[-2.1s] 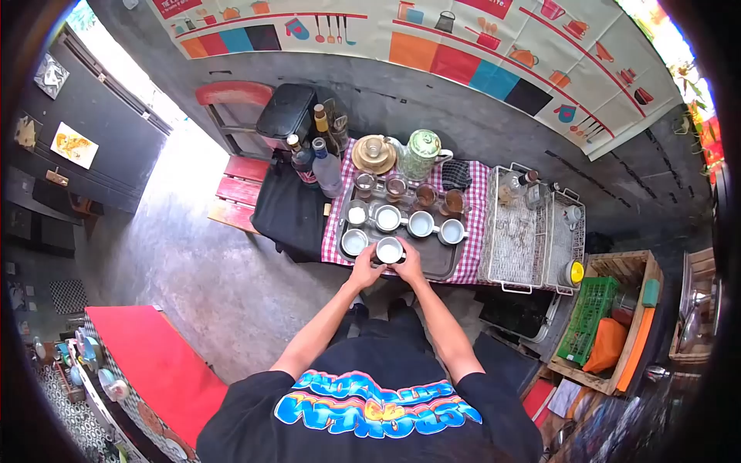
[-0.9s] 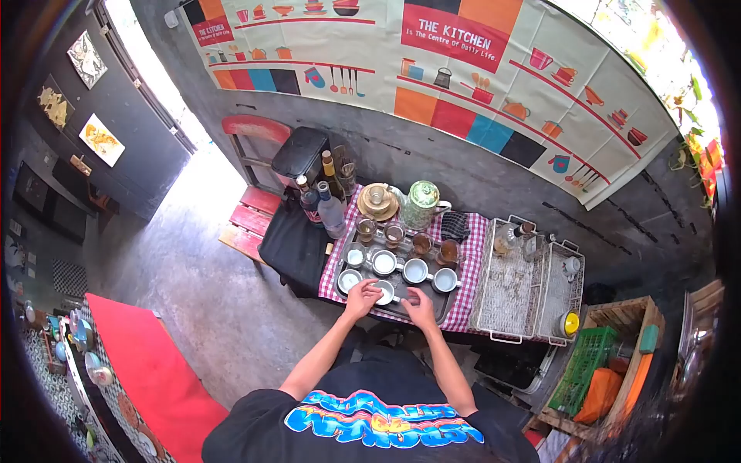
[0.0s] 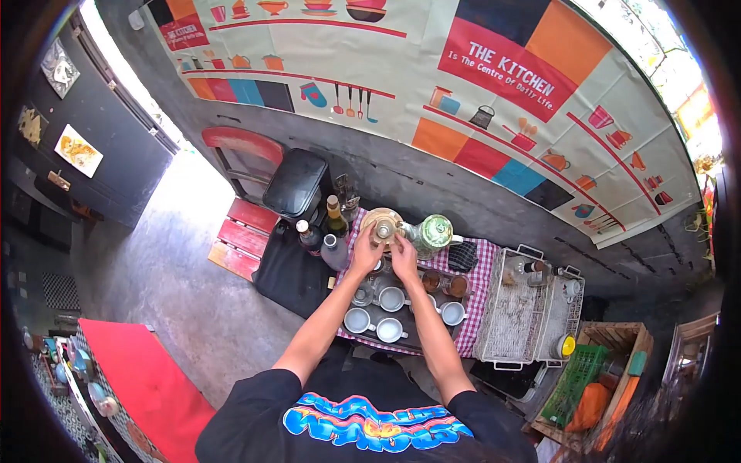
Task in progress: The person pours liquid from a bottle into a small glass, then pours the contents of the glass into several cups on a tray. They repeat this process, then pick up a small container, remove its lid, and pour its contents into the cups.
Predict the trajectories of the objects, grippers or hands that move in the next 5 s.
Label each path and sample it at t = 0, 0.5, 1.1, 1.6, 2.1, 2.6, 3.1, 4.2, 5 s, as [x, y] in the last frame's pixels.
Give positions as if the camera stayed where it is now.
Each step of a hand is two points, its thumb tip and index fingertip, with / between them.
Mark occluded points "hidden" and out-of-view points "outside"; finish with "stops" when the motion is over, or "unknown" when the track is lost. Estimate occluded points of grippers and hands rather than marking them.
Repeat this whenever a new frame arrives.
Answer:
small clear shot glass: [383, 230] [384, 237] [359, 272] [305, 288] [299, 294] [306, 283] [331, 288] [385, 297] [387, 297]
frosted bottle with blue neck: [335, 252] [335, 252] [335, 252] [336, 249] [345, 257] [369, 272] [414, 274] [459, 301] [479, 301]
left hand: [384, 242]/[374, 221] [386, 247]/[380, 226] [362, 285]/[356, 262] [315, 298]/[303, 279] [309, 304]/[298, 286] [315, 294]/[305, 276] [339, 300]/[331, 279] [392, 313]/[389, 287] [393, 316]/[392, 290]
right hand: [393, 242]/[397, 233] [395, 242]/[393, 235] [376, 271]/[369, 264] [319, 261]/[343, 236] [326, 264]/[348, 245] [370, 267]/[387, 251] [393, 280]/[413, 260] [461, 312]/[453, 289] [456, 315]/[457, 290]

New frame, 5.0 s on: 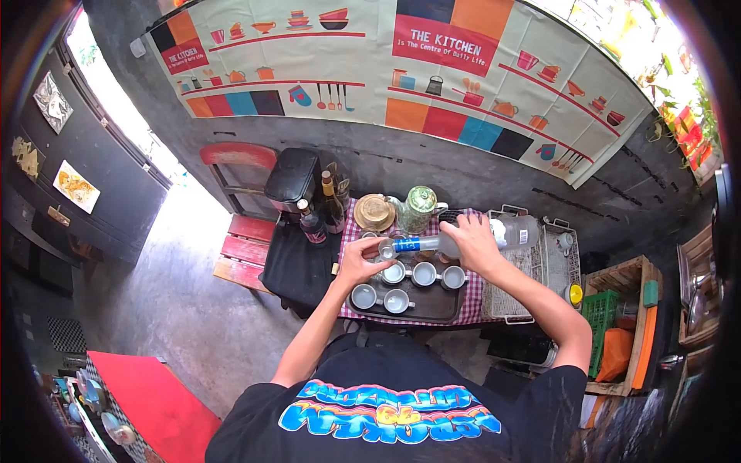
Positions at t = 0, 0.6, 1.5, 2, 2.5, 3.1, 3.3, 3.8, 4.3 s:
small clear shot glass: [386, 249] [380, 248] [364, 245] [362, 246] [359, 246] [318, 241] [306, 249] [299, 263] [302, 259]
frosted bottle with blue neck: [469, 237] [462, 239] [447, 238] [442, 238] [437, 237] [360, 226] [336, 222] [324, 226] [323, 220]
left hand: [394, 263]/[389, 241] [387, 262]/[383, 238] [373, 259]/[369, 235] [369, 258]/[366, 234] [366, 259]/[363, 234] [326, 252]/[319, 231] [315, 259]/[307, 241] [307, 271]/[298, 256] [311, 267]/[301, 251]
right hand: [451, 254]/[446, 227] [452, 252]/[440, 228] [444, 243]/[426, 225] [441, 244]/[423, 226] [436, 244]/[418, 225] [363, 254]/[371, 217] [332, 243]/[348, 208] [319, 238]/[335, 216] [319, 236]/[338, 213]

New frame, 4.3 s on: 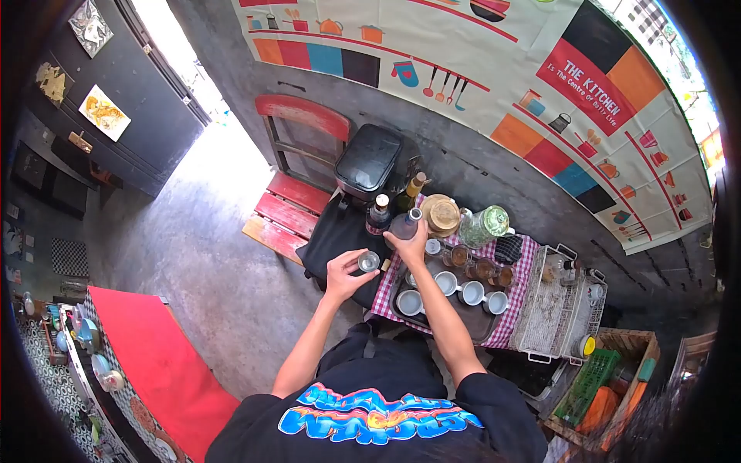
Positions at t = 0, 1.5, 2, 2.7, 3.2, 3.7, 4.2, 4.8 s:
white enamel cup: hidden [438, 314] [442, 315] [484, 292] [489, 283] [493, 276] stops
small clear shot glass: [368, 262] [428, 298] [433, 295] [464, 279] [463, 269] [471, 264] [476, 265] [480, 269]
left hand: [376, 273]/[368, 252] [434, 309]/[430, 288] [439, 307]/[435, 285] [467, 291]/[469, 266] [467, 282]/[469, 260] [472, 278]/[480, 255] [475, 276]/[487, 256] [476, 276]/[493, 260]
right hand: [386, 234]/[412, 215] [448, 311]/[448, 319] [455, 313]/[448, 322] [503, 290]/[494, 302] [510, 281]/[501, 294] [513, 275]/[504, 288] stops

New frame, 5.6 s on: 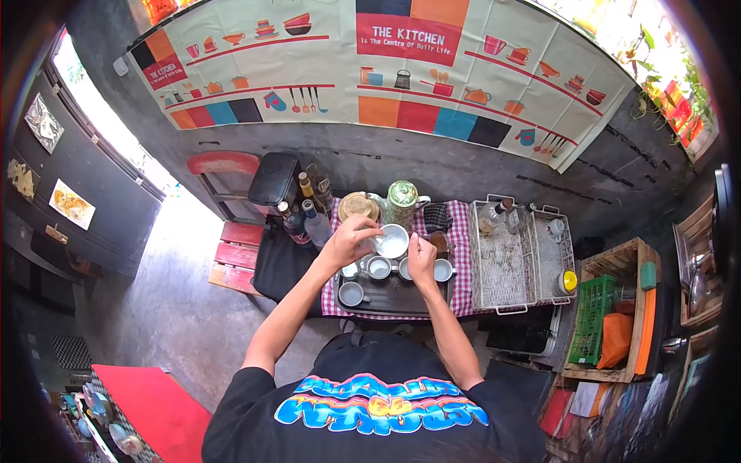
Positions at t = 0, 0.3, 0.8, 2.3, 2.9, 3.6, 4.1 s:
white enamel cup: [391, 242] [391, 253] [380, 291] stops
small clear shot glass: [374, 241] [364, 254] [353, 292] [352, 299] [319, 276] [285, 248] [288, 245]
left hand: [369, 248]/[382, 233] [368, 261]/[371, 245] [362, 299]/[354, 282] [360, 308]/[347, 293] [326, 279]/[314, 266] [292, 252]/[281, 241] [296, 250]/[285, 237]
right hand: [414, 234]/[414, 249] [412, 248]/[413, 262] [395, 283]/[396, 295] [411, 293]/[410, 291] [351, 259]/[355, 249] [310, 234]/[321, 213] [304, 241]/[323, 212]

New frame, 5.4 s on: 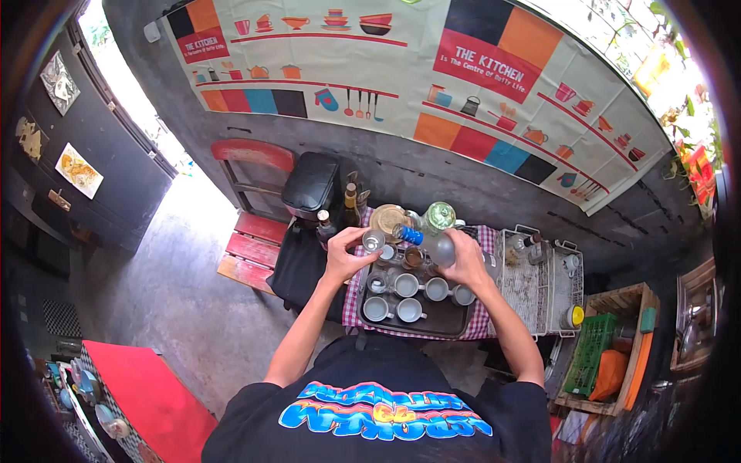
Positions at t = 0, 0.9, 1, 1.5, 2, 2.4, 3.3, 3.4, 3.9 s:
small clear shot glass: [373, 241] [397, 259] [399, 257] [401, 256] [401, 256] [402, 256] [405, 261] stops
frosted bottle with blue neck: [440, 248] [475, 263] [478, 262] [485, 256] [487, 254] [489, 253] [495, 252] stops
left hand: [379, 252]/[373, 228] [401, 270]/[398, 245] stops
right hand: [439, 263]/[446, 232] [467, 275]/[465, 248] [473, 273]/[465, 244] [476, 268]/[471, 241] [475, 266]/[471, 239] [475, 267]/[474, 239] [486, 263]/[475, 240] stops

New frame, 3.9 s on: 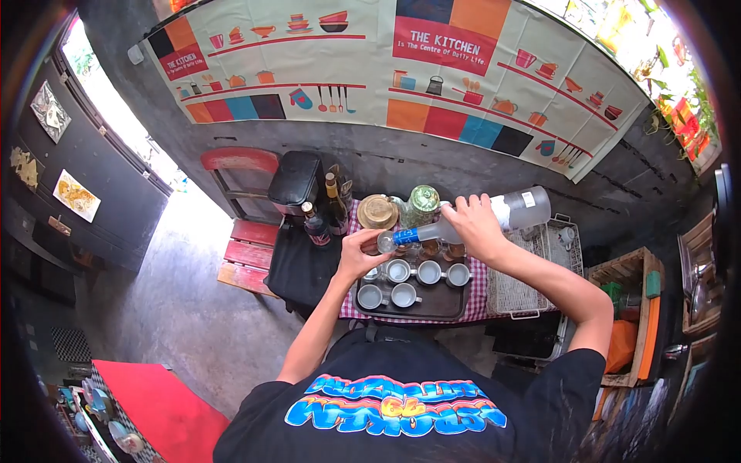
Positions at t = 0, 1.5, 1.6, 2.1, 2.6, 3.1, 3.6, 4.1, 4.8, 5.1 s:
white enamel cup: [404, 295] [404, 295] [404, 295] [404, 295] [404, 295] [404, 295] [402, 296] [407, 296] [412, 270] [411, 266]
small clear shot glass: [387, 242] [311, 248] [307, 252] [301, 260] [306, 256] [347, 266] [378, 287] [385, 288] [393, 260] [393, 256]
frosted bottle with blue neck: [476, 220] [357, 225] [347, 224] [337, 230] stops
left hand: [393, 254]/[386, 231] [322, 256]/[310, 239] [317, 258]/[305, 243] [311, 265]/[298, 251] [316, 260]/[304, 247] [357, 271]/[346, 256] [388, 295]/[377, 278] [392, 295]/[382, 277] [394, 271]/[391, 251] [394, 267]/[392, 247]
right hand: [463, 236]/[451, 208] [341, 234]/[357, 206] [333, 236]/[347, 208] [324, 240]/[337, 218] [325, 240]/[338, 215] [405, 269]/[408, 263] [410, 297]/[413, 302] [417, 295]/[420, 302] [425, 269]/[429, 280] [424, 264]/[427, 274]

